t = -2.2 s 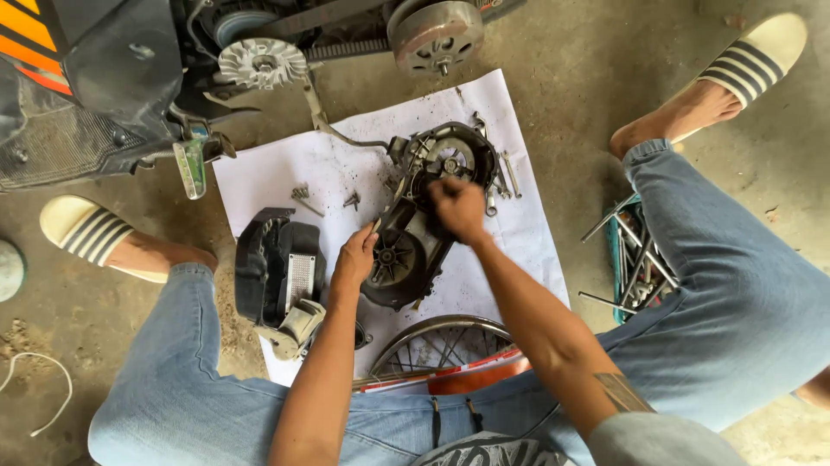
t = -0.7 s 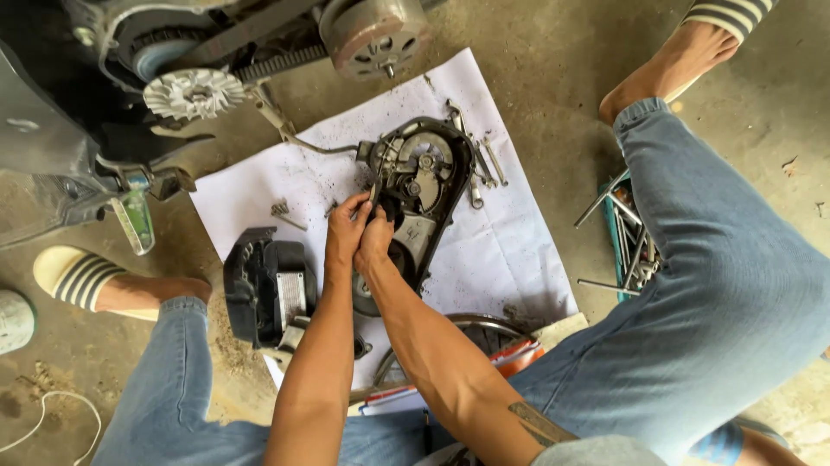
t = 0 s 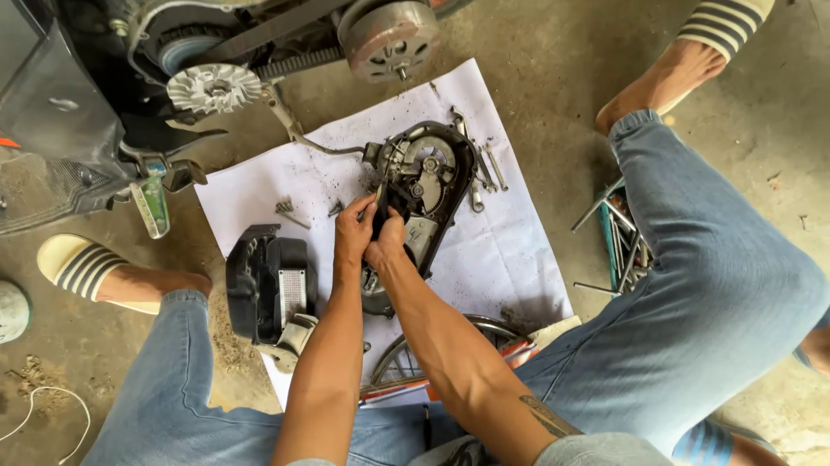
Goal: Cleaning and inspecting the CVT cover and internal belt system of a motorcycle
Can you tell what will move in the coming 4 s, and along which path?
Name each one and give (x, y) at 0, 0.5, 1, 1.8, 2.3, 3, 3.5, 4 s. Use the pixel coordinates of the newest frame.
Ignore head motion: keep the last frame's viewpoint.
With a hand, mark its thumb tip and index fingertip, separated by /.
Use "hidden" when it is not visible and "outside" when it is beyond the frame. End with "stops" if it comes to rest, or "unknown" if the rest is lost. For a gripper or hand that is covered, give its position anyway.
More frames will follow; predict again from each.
black CVT cover: (412, 216) (409, 232) (409, 222) (418, 222) (415, 224) (415, 232) stops
black cleaning rag: (386, 211) (458, 199) (445, 221) (426, 180) (415, 209) (444, 192) (422, 172) (416, 176)
left hand: (373, 207)/(378, 200) (390, 206)/(382, 193) (432, 205)/(433, 206) (381, 193)/(373, 184) (383, 201)/(386, 197) (388, 203)/(391, 200) (392, 202)/(394, 198) (395, 198)/(396, 194)
right hand: (389, 195)/(369, 201) (501, 174)/(468, 178) (470, 237)/(448, 223) (424, 195)/(432, 177) (421, 234)/(408, 216) (433, 194)/(442, 192) (422, 197)/(423, 161) (417, 209)/(412, 171)

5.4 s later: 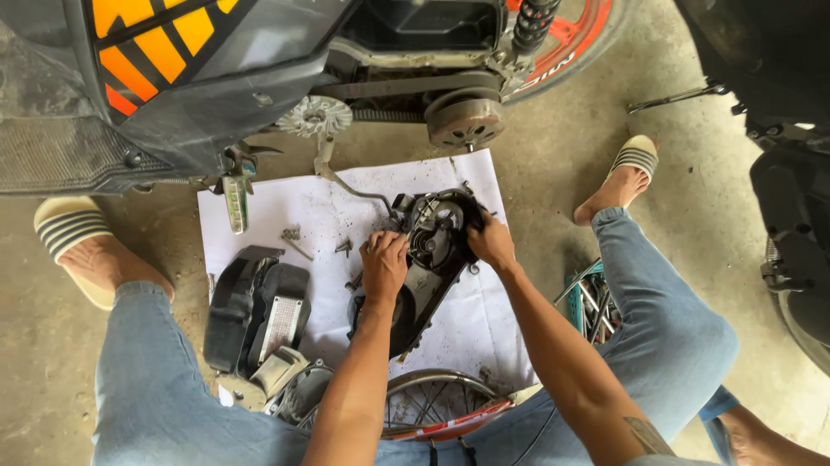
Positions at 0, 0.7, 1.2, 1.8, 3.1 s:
black cleaning rag: (473, 220) (426, 226) (433, 223) (439, 234) (454, 251)
right hand: (465, 231)/(471, 222) (429, 241)/(434, 219) (418, 251)/(420, 240) (429, 260)/(434, 234) (449, 265)/(448, 253)

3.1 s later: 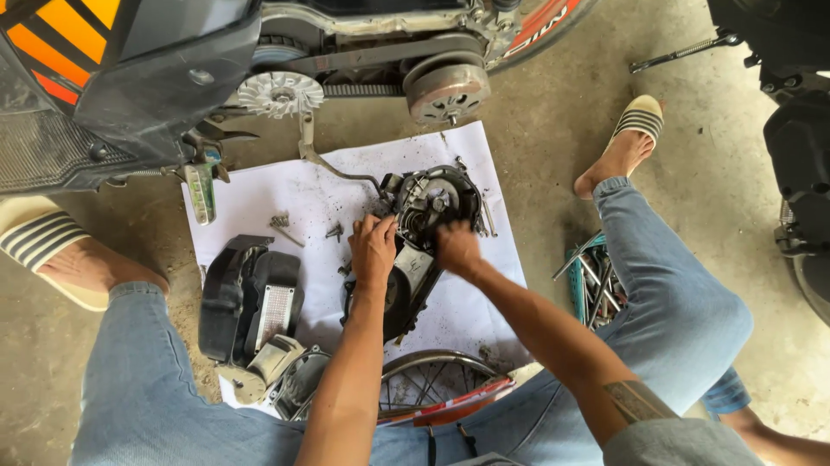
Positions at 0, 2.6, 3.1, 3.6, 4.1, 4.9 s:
black CVT cover: (412, 255) (415, 254) (404, 261) (417, 257) (427, 243) (421, 213)
black cleaning rag: (447, 230) (423, 308) (486, 288) stops
left hand: (396, 225)/(393, 219) (310, 294)/(337, 318) (320, 294)/(359, 318) (340, 285)/(372, 310) (292, 258)/(307, 236) (254, 232)/(255, 191)
right hand: (443, 245)/(443, 233) (412, 303)/(407, 296) (472, 211)/(483, 213) (455, 160)/(468, 181) (567, 171)/(518, 187) (581, 184)/(559, 141)

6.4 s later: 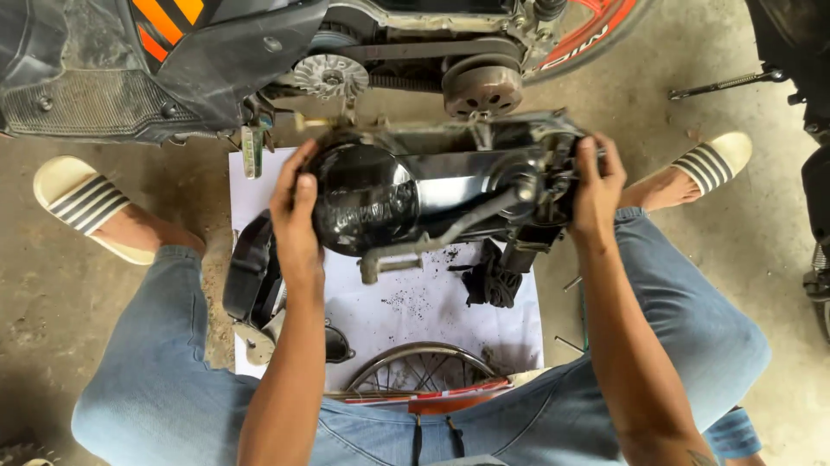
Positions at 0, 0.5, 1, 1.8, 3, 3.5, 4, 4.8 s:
black CVT cover: (441, 185) (461, 166) (454, 192) (466, 188) (401, 203) (399, 234) (376, 236) (500, 190)
left hand: (315, 170)/(314, 141) (301, 155)/(303, 103) (302, 170)/(334, 179) (459, 275)/(388, 151) (439, 236)/(384, 195) (414, 244)/(363, 199) (350, 237)/(308, 208) (424, 196)/(411, 195)
right hand: (580, 137)/(576, 132) (638, 128)/(628, 111) (577, 129)/(581, 124) (454, 173)/(479, 110) (376, 214)/(402, 166) (472, 183)/(488, 191) (413, 249)/(399, 260) (525, 219)/(533, 209)

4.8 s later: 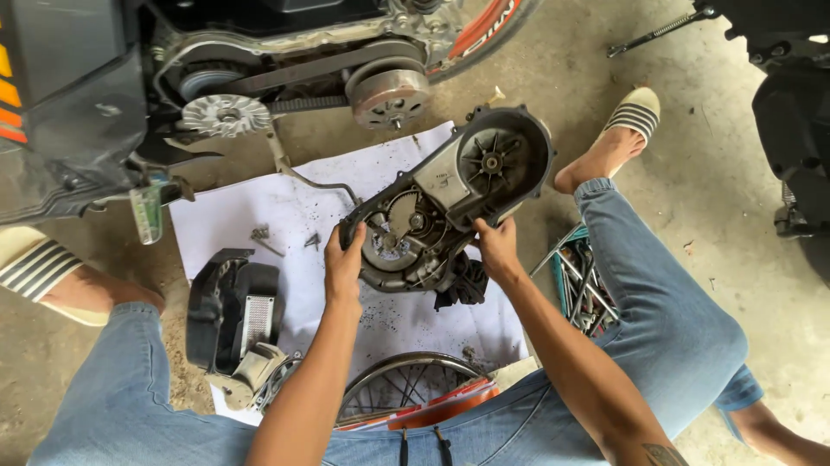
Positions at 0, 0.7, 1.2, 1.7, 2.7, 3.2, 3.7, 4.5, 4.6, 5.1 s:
black CVT cover: (447, 197) (511, 185) (522, 194) (518, 195) (517, 192) (515, 199) (554, 162) (520, 170) (523, 166) (503, 179)
left hand: (363, 225)/(354, 224) (470, 261)/(470, 258) (500, 274)/(505, 276) (504, 279)/(510, 283) (503, 274)/(508, 275) (499, 267)/(500, 286) (572, 237)/(534, 214) (560, 224)/(502, 188) (555, 213)/(494, 189) (510, 170)/(455, 182)
right hand: (473, 223)/(480, 210) (539, 175)/(542, 163) (546, 175)/(557, 132) (592, 139)/(625, 118) (527, 163)/(550, 141) (528, 196)/(546, 195) (531, 176)/(588, 180) (512, 188)/(549, 184) (528, 186)/(548, 185) (508, 190)/(528, 177)

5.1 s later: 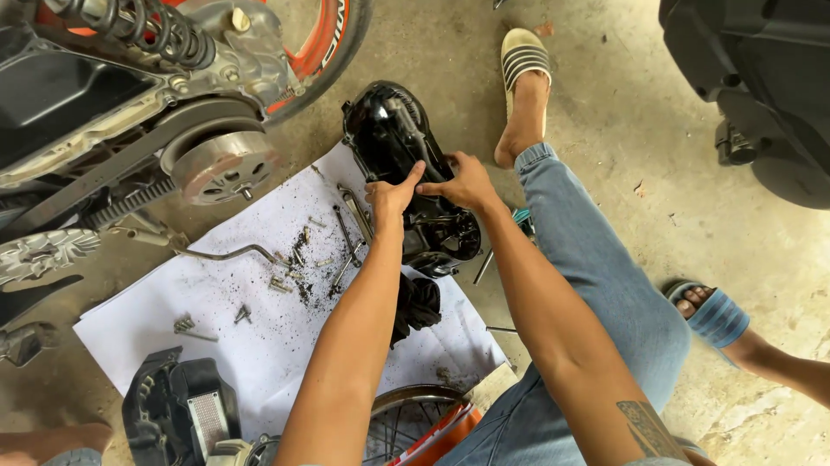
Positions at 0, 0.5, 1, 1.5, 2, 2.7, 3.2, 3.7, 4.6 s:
black CVT cover: (412, 175) (395, 188) (405, 192) (404, 195) (406, 197) (423, 194) stops
left hand: (416, 162)/(368, 187) (408, 181)/(364, 208) (411, 182)/(382, 206) (406, 189)/(375, 213) (402, 195)/(377, 209) (149, 290)/(156, 292) (10, 322)/(69, 321) outside/(58, 308) (7, 253)/(67, 269)
right hand: (420, 188)/(442, 160) (394, 224)/(425, 182) (400, 224)/(436, 191) (399, 226)/(437, 189) (399, 229)/(435, 185) (317, 227)/(302, 176) (160, 155)/(262, 172) (165, 132)/(279, 146) (170, 226)/(220, 143)

